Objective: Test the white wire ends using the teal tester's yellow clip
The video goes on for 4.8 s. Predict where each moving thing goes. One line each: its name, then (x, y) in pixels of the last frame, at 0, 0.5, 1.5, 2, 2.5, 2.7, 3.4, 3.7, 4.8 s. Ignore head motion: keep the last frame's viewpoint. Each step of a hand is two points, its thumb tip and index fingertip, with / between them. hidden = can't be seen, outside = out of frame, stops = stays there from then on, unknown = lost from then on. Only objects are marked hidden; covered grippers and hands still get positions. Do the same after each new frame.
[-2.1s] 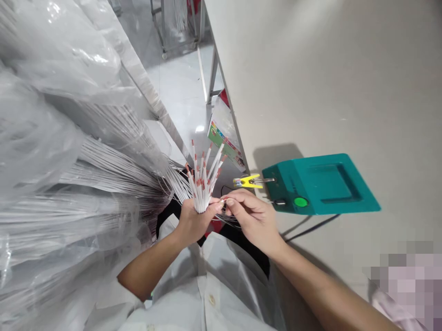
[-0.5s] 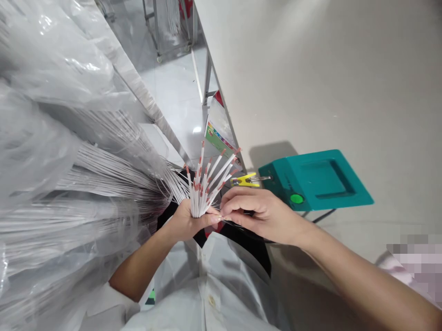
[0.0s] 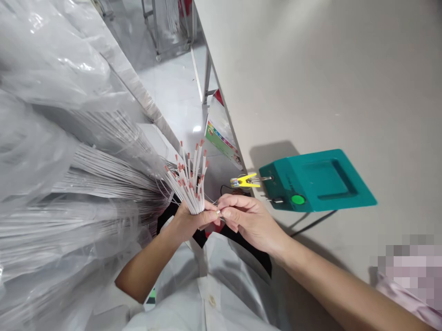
bundle of white wires with red tips: (193, 193) (199, 192) (203, 195) (205, 198) (201, 188) (203, 181) (213, 176) (212, 176) (200, 190)
left hand: (218, 213)/(219, 221) (223, 209)/(222, 213) (223, 209)/(226, 212) (221, 210)/(225, 212) (221, 202)/(220, 197) (223, 195)/(219, 177) (236, 189)/(228, 174) (236, 189)/(228, 174) (222, 205)/(222, 204)
right hand: (223, 211)/(218, 210) (225, 203)/(222, 207) (231, 206)/(223, 207) (232, 205)/(231, 211) (243, 200)/(240, 195) (257, 183)/(251, 170) (258, 178)/(259, 180) (251, 182)/(245, 165) (233, 199)/(229, 197)

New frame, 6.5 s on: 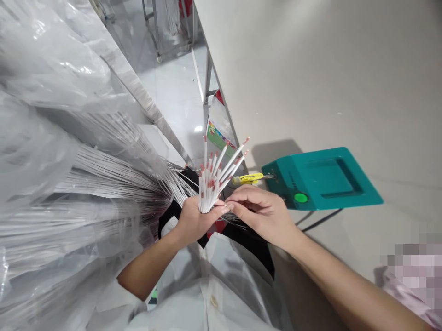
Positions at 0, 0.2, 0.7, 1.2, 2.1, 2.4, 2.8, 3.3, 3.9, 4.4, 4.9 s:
bundle of white wires with red tips: (209, 191) (216, 197) (199, 186) (205, 193) (196, 190) (200, 195) (197, 192) (202, 202) (208, 200) (199, 185) (209, 176)
left hand: (228, 207)/(227, 211) (228, 215)/(226, 223) (220, 201)/(218, 209) (228, 214)/(224, 221) (226, 214)/(221, 215) (228, 220)/(225, 224) (224, 213)/(223, 218) (221, 211)/(226, 222) (226, 212)/(230, 218) (222, 199)/(220, 186) (236, 190)/(230, 176)
right hand: (229, 203)/(228, 206) (235, 214)/(229, 219) (240, 205)/(232, 204) (232, 211)/(225, 217) (230, 205)/(225, 214) (229, 207)/(227, 218) (230, 214)/(223, 204) (232, 211)/(230, 210) (236, 210)/(227, 210) (256, 197)/(249, 188) (267, 173)/(257, 177)

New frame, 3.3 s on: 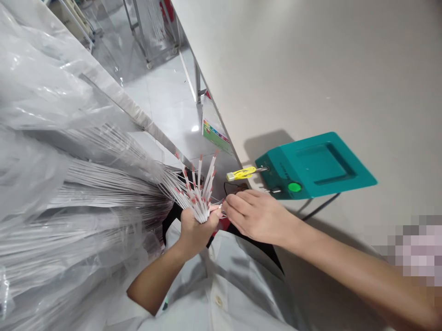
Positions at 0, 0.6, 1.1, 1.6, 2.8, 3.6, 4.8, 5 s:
bundle of white wires with red tips: (199, 202) (204, 200) (194, 186) (203, 176) (195, 181) (191, 192) (179, 186) (189, 189)
left hand: (218, 210)/(224, 220) (223, 210)/(228, 216) (217, 197)/(215, 184) (230, 187)/(224, 174) (221, 191)/(216, 183) (213, 203)/(213, 204) (199, 190)/(205, 192) (210, 198)/(214, 195)
right hand: (228, 208)/(226, 208) (231, 207)/(223, 208) (250, 192)/(242, 183) (258, 167)/(250, 172) (240, 191)/(232, 179) (219, 202)/(213, 197) (216, 202)/(217, 206) (214, 203)/(210, 205)

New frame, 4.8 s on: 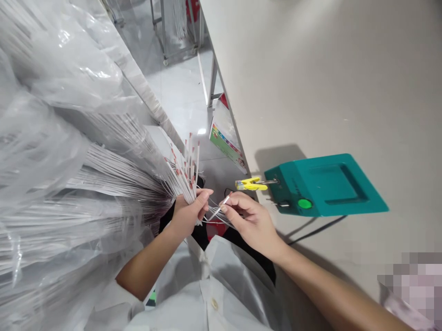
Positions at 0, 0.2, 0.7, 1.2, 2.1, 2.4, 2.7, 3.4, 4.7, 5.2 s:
bundle of white wires with red tips: (187, 184) (197, 189) (200, 188) (198, 188) (207, 196) (210, 195) (201, 189) (203, 195) (193, 190) (193, 190)
left hand: (208, 191)/(212, 193) (218, 200)/(221, 198) (223, 203)/(224, 202) (217, 199)/(220, 205) (226, 210)/(224, 214) (227, 215)/(221, 222) (222, 206)/(220, 212) (222, 217)/(221, 220) (218, 210)/(218, 213) (217, 209)/(217, 211)
right hand: (223, 205)/(224, 209) (221, 206)/(217, 207) (230, 202)/(223, 200) (233, 198)/(227, 195) (226, 205)/(226, 211) (232, 212)/(223, 217) (234, 217)/(221, 217) (226, 213)/(219, 219) (226, 200)/(221, 204) (222, 205)/(220, 208)

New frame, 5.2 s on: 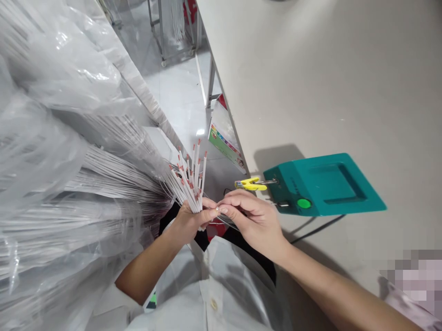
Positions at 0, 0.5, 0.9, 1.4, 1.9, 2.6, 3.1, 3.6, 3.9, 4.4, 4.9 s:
bundle of white wires with red tips: (193, 191) (187, 188) (193, 191) (190, 193) (205, 201) (208, 199) (207, 183) (216, 179) (222, 179) (214, 182) (200, 189)
left hand: (217, 210)/(217, 212) (215, 203)/(211, 203) (217, 207)/(216, 209) (217, 205)/(219, 209) (221, 213)/(225, 216) (224, 211)/(226, 214) (226, 199)/(226, 185) (240, 192)/(235, 177) (241, 193)/(239, 181) (232, 194)/(232, 185) (225, 206)/(220, 207)
right hand: (222, 206)/(220, 209) (230, 205)/(228, 209) (225, 203)/(218, 203) (233, 212)/(226, 208) (233, 212)/(228, 215) (233, 211)/(226, 209) (267, 184)/(255, 178) (267, 179)/(265, 191) (257, 183)/(255, 181) (247, 194)/(248, 170) (225, 204)/(219, 196)

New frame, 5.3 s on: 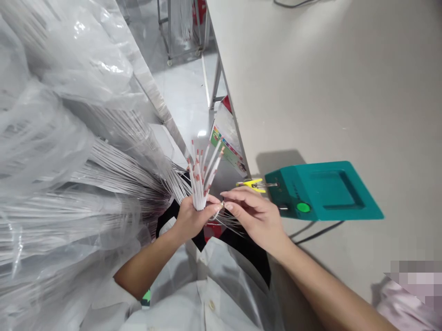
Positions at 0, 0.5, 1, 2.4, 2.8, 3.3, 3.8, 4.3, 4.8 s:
bundle of white wires with red tips: (200, 189) (195, 181) (207, 187) (192, 183) (193, 186) (212, 194) (198, 190) (203, 192) (197, 187)
left hand: (221, 204)/(219, 205) (221, 197)/(219, 195) (223, 205)/(224, 208) (217, 194)/(215, 196) (214, 199)/(215, 202) (221, 206)/(220, 208) (217, 203)/(218, 206) (218, 206)/(218, 210) (216, 201)/(214, 208)
right hand: (228, 203)/(224, 200) (198, 232)/(199, 223) (199, 221)/(199, 225) (211, 213)/(205, 223) (223, 206)/(217, 203) (225, 202)/(224, 206) (226, 202)/(224, 207) (230, 206)/(221, 204) (228, 208)/(224, 205)

